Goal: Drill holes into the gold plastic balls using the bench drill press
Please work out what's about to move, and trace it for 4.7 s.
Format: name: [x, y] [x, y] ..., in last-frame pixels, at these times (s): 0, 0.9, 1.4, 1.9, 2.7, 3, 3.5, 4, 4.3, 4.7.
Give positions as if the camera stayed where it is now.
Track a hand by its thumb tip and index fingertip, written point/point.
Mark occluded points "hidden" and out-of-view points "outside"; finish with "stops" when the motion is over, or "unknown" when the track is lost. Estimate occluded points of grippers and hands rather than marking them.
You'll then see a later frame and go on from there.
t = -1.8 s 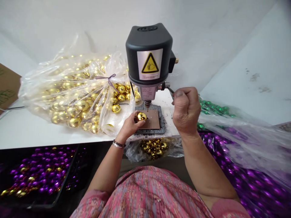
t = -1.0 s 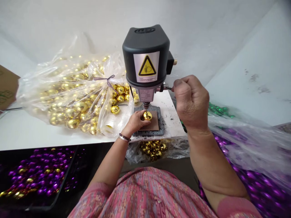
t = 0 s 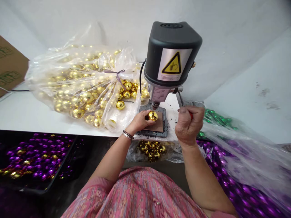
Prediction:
drill press feed lever with red knob: [181, 102] [187, 94] [186, 96] [186, 96] [192, 81] [191, 79] [191, 90] [182, 101] [180, 102] [187, 92]
gold plastic ball: [121, 105] [121, 105] [121, 103] [134, 111] [148, 116] [151, 117] [153, 116] [153, 116] [153, 116] [152, 118]
left hand: [154, 122]/[154, 113] [150, 129]/[155, 116] [122, 106]/[121, 98] [137, 116]/[133, 102] [149, 121]/[147, 113] [151, 121]/[152, 112] [154, 122]/[154, 111] [154, 122]/[154, 111] [155, 122]/[155, 113] [153, 124]/[153, 112]
right hand: [182, 109]/[181, 111] [200, 85]/[195, 98] [196, 94]/[189, 100] [197, 96]/[188, 101] [205, 50]/[200, 71] [204, 40]/[198, 61] [201, 80]/[199, 95] [184, 109]/[176, 109] [179, 114]/[174, 112] [202, 85]/[190, 95]

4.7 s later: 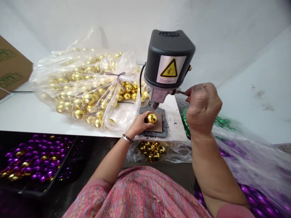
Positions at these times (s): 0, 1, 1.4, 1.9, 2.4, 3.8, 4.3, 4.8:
drill press feed lever with red knob: [184, 93] [183, 98] [183, 99] [182, 99] [183, 99] [189, 79] [189, 80] [182, 97]
gold plastic ball: hidden hidden [115, 118] [119, 117] [120, 113] [147, 115] [152, 116] [152, 116]
left hand: [153, 124]/[152, 113] [108, 118]/[98, 114] [109, 123]/[97, 112] [119, 120]/[118, 113] [124, 115]/[121, 108] [151, 118]/[145, 112] [154, 122]/[151, 111] [154, 122]/[152, 111]
right hand: [198, 87]/[186, 96] [192, 98]/[184, 100] [190, 100]/[183, 102] [190, 102]/[182, 103] [191, 102]/[182, 103] [205, 50]/[198, 68] [205, 48]/[194, 68] [186, 104]/[181, 107]

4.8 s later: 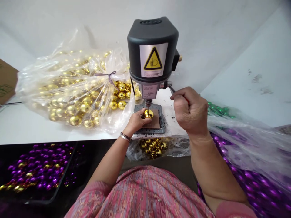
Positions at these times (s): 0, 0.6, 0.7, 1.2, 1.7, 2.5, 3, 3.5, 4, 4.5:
gold plastic ball: [149, 114] [149, 114] [149, 115] [149, 115] [151, 128] hidden hidden hidden hidden hidden
gold plastic ball: [122, 105] [122, 105] [122, 105] [122, 105] [122, 105] [124, 106] [115, 108] [139, 115] [146, 114] [149, 114]
left hand: [151, 119]/[148, 109] [151, 120]/[148, 110] [151, 120]/[148, 109] [151, 121]/[148, 111] [138, 124]/[142, 116] [125, 108]/[125, 103] [113, 105]/[115, 101] [143, 116]/[141, 112] [149, 118]/[147, 110] [151, 120]/[149, 108]
right hand: [178, 97]/[173, 102] [175, 104]/[168, 104] [175, 105]/[167, 104] [183, 93]/[173, 97] [186, 82]/[177, 90] [184, 88]/[175, 93] [185, 89]/[175, 93] [184, 90]/[174, 94] [184, 90]/[174, 95] [178, 95]/[174, 100]

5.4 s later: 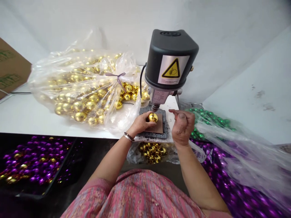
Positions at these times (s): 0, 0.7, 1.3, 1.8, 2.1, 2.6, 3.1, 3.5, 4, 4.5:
drill press feed lever with red knob: [178, 103] [184, 99] [183, 99] [183, 100] [184, 100] [183, 100] [187, 92] [187, 92] [186, 95] [180, 102]
gold plastic ball: [153, 117] [155, 131] hidden hidden hidden hidden hidden hidden hidden hidden
gold plastic ball: [119, 105] [119, 105] [115, 101] [132, 116] [141, 121] [147, 119] [151, 118] [150, 116] [153, 118] [153, 118]
left hand: [155, 123]/[154, 114] [149, 132]/[151, 116] [119, 107]/[119, 100] [129, 113]/[134, 108] [143, 122]/[139, 114] [149, 124]/[148, 116] [152, 122]/[152, 112] [151, 120]/[149, 112] [153, 124]/[153, 112] [153, 124]/[153, 114]
right hand: [181, 114]/[176, 112] [197, 97]/[186, 101] [193, 100]/[184, 103] [193, 103]/[184, 104] [194, 103]/[183, 105] [191, 106]/[182, 105] [200, 81]/[191, 96] [202, 78]/[191, 94] [194, 91]/[188, 102] [184, 110]/[178, 111]

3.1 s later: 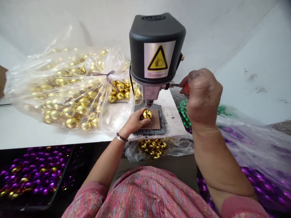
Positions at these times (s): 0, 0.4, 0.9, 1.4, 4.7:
drill press feed lever with red knob: [179, 85] [179, 85] [177, 88] [173, 96] [177, 96]
clear plastic bag of gold balls: [74, 91] [74, 91] [74, 91] [74, 91] [80, 94]
left hand: [148, 119]/[147, 109] [147, 117]/[145, 109] [150, 121]/[148, 109] [150, 121]/[149, 110] [57, 113]/[61, 111]
right hand: [191, 71]/[184, 89] [193, 67]/[183, 87] [185, 83]/[181, 95] [178, 104]/[172, 106] [181, 101]/[178, 102]

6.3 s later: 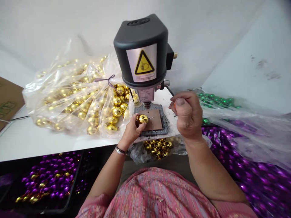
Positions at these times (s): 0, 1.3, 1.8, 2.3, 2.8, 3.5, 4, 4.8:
drill press feed lever with red knob: [172, 94] [173, 93] [171, 95] [170, 96] [170, 87] [171, 91] [172, 93] [173, 94]
gold plastic ball: [143, 119] [150, 115] [149, 116] [149, 116] [148, 120] hidden hidden hidden
gold plastic ball: [117, 111] [117, 111] [117, 111] [117, 111] [117, 111] [118, 113] [135, 122] [145, 116]
left hand: [145, 123]/[141, 115] [151, 121]/[150, 110] [152, 122]/[150, 111] [152, 122]/[150, 112] [152, 126]/[149, 114] [122, 115]/[118, 108] [138, 127]/[130, 117] [148, 120]/[144, 112]
right hand: [179, 100]/[171, 101] [178, 100]/[171, 102] [173, 101]/[172, 106] [172, 109]/[168, 108] [184, 75]/[176, 90] [180, 90]/[173, 97] [179, 95]/[173, 99] [179, 98]/[172, 101]

